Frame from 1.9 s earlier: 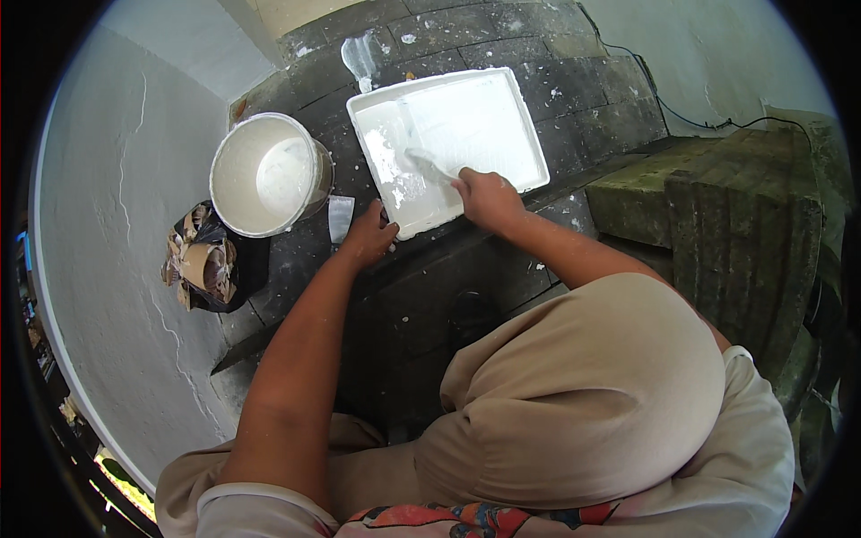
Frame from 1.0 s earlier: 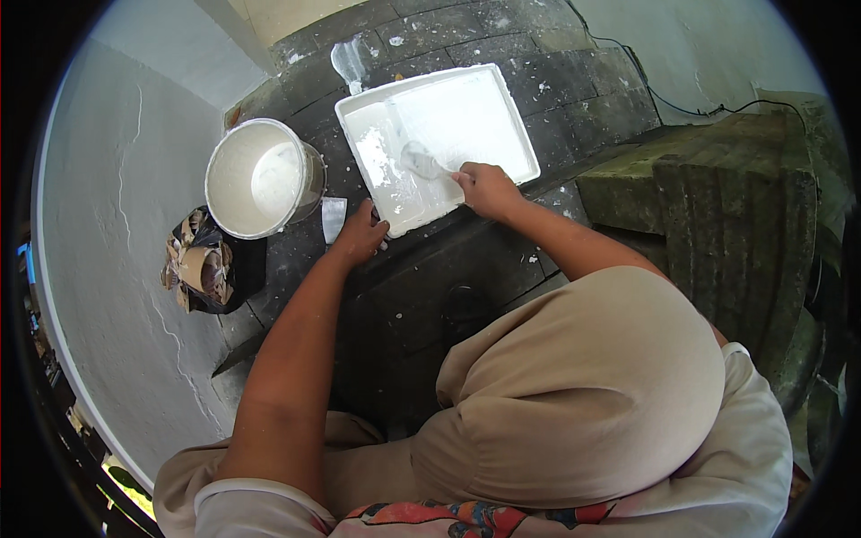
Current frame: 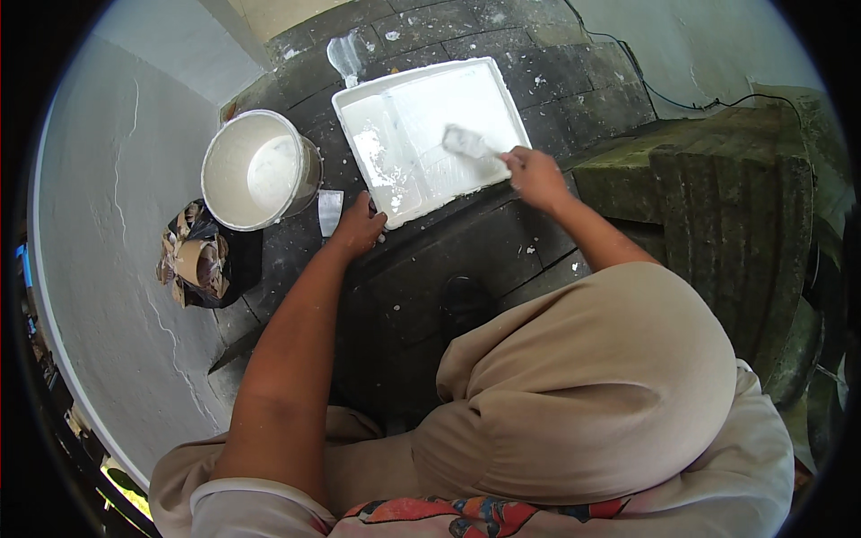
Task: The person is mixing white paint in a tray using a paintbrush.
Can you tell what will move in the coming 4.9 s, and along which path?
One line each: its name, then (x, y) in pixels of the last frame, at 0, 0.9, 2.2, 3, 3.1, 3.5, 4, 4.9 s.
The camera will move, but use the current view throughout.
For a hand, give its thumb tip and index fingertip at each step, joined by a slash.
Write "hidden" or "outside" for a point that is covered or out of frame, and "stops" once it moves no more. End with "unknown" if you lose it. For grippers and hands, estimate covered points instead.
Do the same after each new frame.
paint-covered paintbrush: (484, 151) (528, 161) (441, 135) (407, 122) (404, 135) (480, 116) (491, 113) (431, 143)
right hand: (505, 157)/(510, 165) (541, 167)/(547, 174) (460, 135)/(464, 144) (420, 120)/(427, 131) (422, 133)/(431, 140) (489, 115)/(495, 126) (508, 120)/(510, 130) (471, 159)/(465, 154)

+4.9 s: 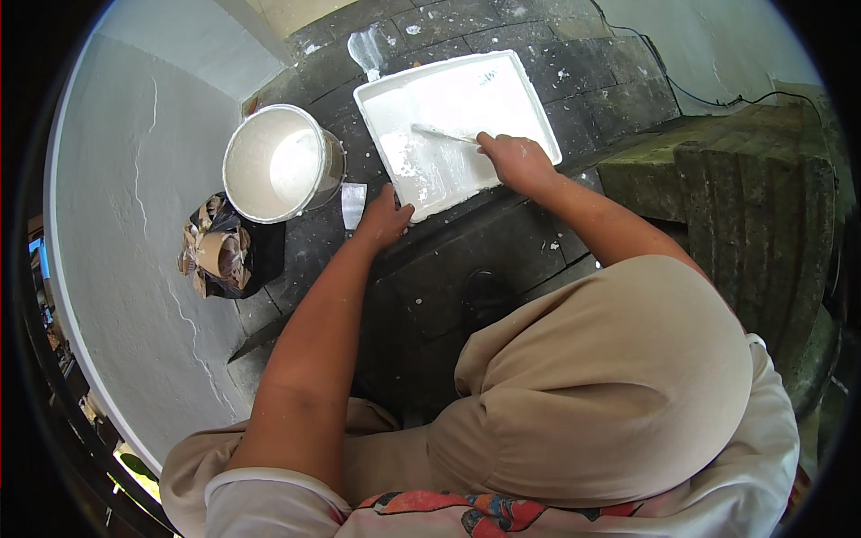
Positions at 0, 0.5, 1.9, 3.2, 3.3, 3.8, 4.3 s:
paint-covered paintbrush: (453, 136) (458, 129) (489, 159) (518, 71) (520, 73) (520, 150) (493, 126)
right hand: (494, 153)/(487, 147) (489, 150)/(495, 144) (519, 171)/(514, 158) (538, 81)/(533, 70) (540, 81)/(534, 72) (533, 161)/(537, 159) (500, 129)/(505, 132)

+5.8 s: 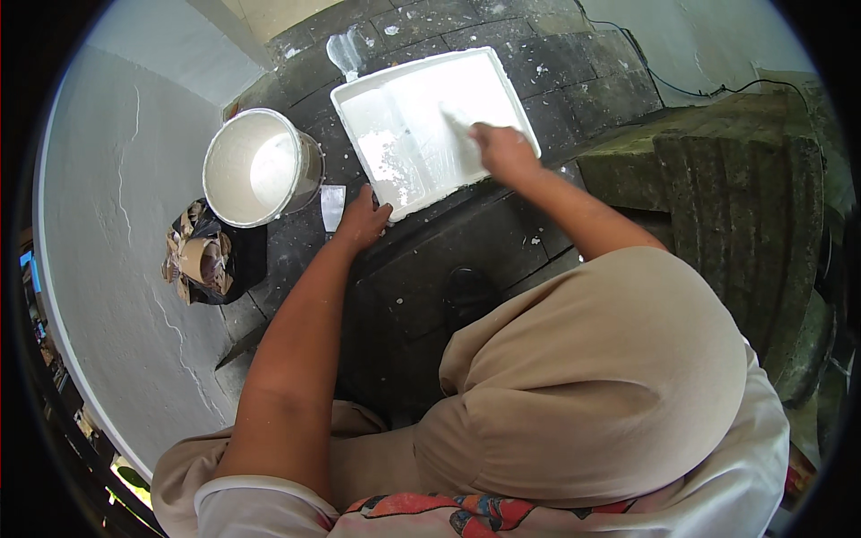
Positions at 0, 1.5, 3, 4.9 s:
paint-covered paintbrush: (463, 128) (426, 124) (441, 112) (514, 115)
right hand: (475, 135)/(475, 135) (462, 142)/(470, 140) (473, 102)/(473, 111) (525, 105)/(529, 117)

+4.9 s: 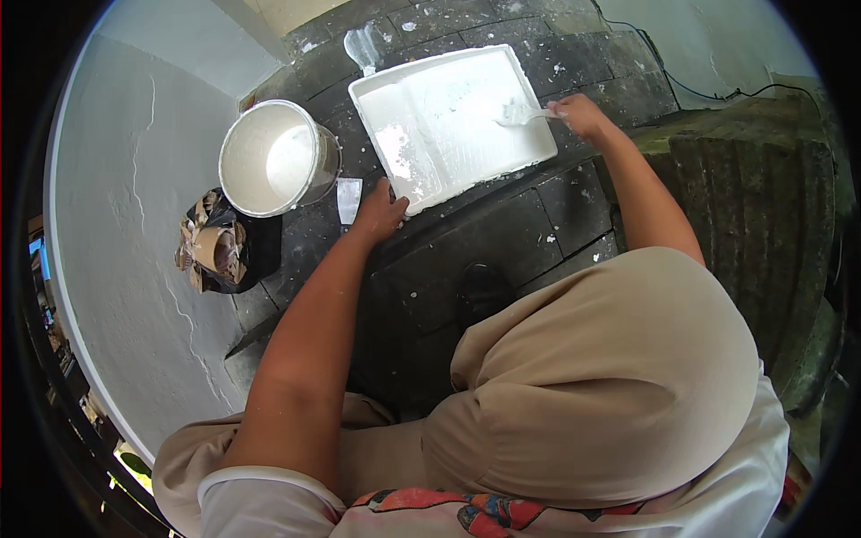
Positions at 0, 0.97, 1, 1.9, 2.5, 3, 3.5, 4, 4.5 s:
paint-covered paintbrush: (533, 113) (531, 113) (526, 112) (468, 132) (478, 126) (536, 111) (472, 132) (537, 120) (467, 138)
right hand: (544, 103)/(548, 116) (544, 103)/(550, 114) (544, 103)/(550, 112) (489, 127)/(495, 134) (496, 121)/(501, 127) (552, 98)/(563, 107) (487, 121)/(496, 127) (550, 112)/(556, 121) (479, 127)/(489, 133)

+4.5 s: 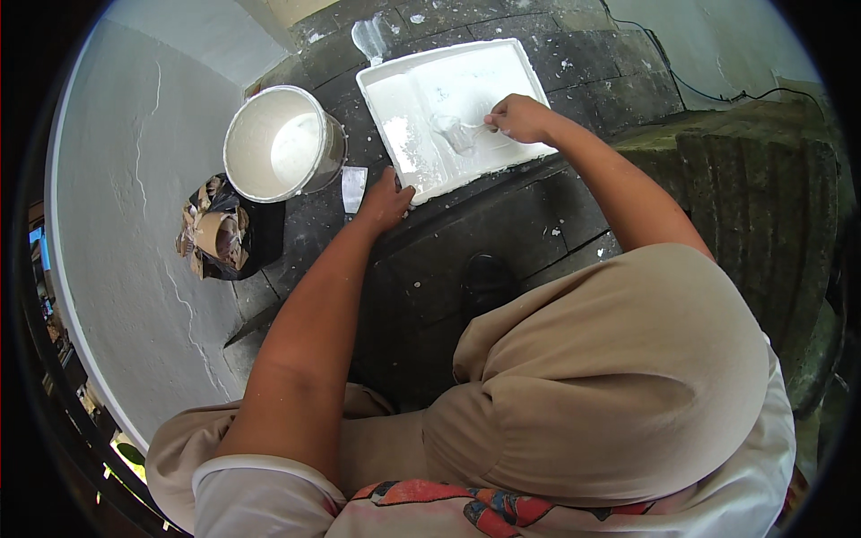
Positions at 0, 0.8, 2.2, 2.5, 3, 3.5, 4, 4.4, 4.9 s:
paint-covered paintbrush: (472, 129) (504, 140) (449, 91) (491, 86) (478, 75) (464, 78) (448, 82) (474, 75) (461, 80)
right hand: (485, 119)/(494, 125) (520, 131)/(528, 135) (463, 85)/(473, 93) (519, 76)/(521, 87) (491, 65)/(494, 81) (492, 67)/(494, 85) (463, 69)/(475, 83) (496, 67)/(502, 83) (484, 69)/(492, 77)

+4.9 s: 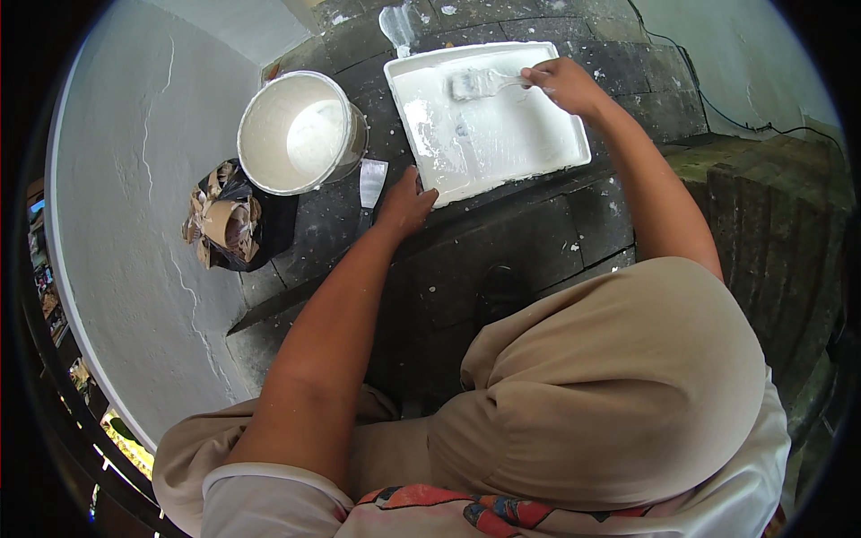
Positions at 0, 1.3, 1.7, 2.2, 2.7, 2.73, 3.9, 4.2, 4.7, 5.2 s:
paint-covered paintbrush: (498, 82) (496, 102) (489, 97) (510, 88) (479, 86) (482, 86) (477, 100) (535, 83) (518, 92) (484, 138)
right hand: (523, 74)/(529, 82) (519, 97)/(527, 103) (513, 91)/(518, 108) (534, 80)/(541, 85) (519, 101)/(500, 83) (520, 102)/(502, 84) (501, 105)/(498, 104) (555, 82)/(552, 83) (544, 91)/(541, 88) (508, 136)/(507, 136)

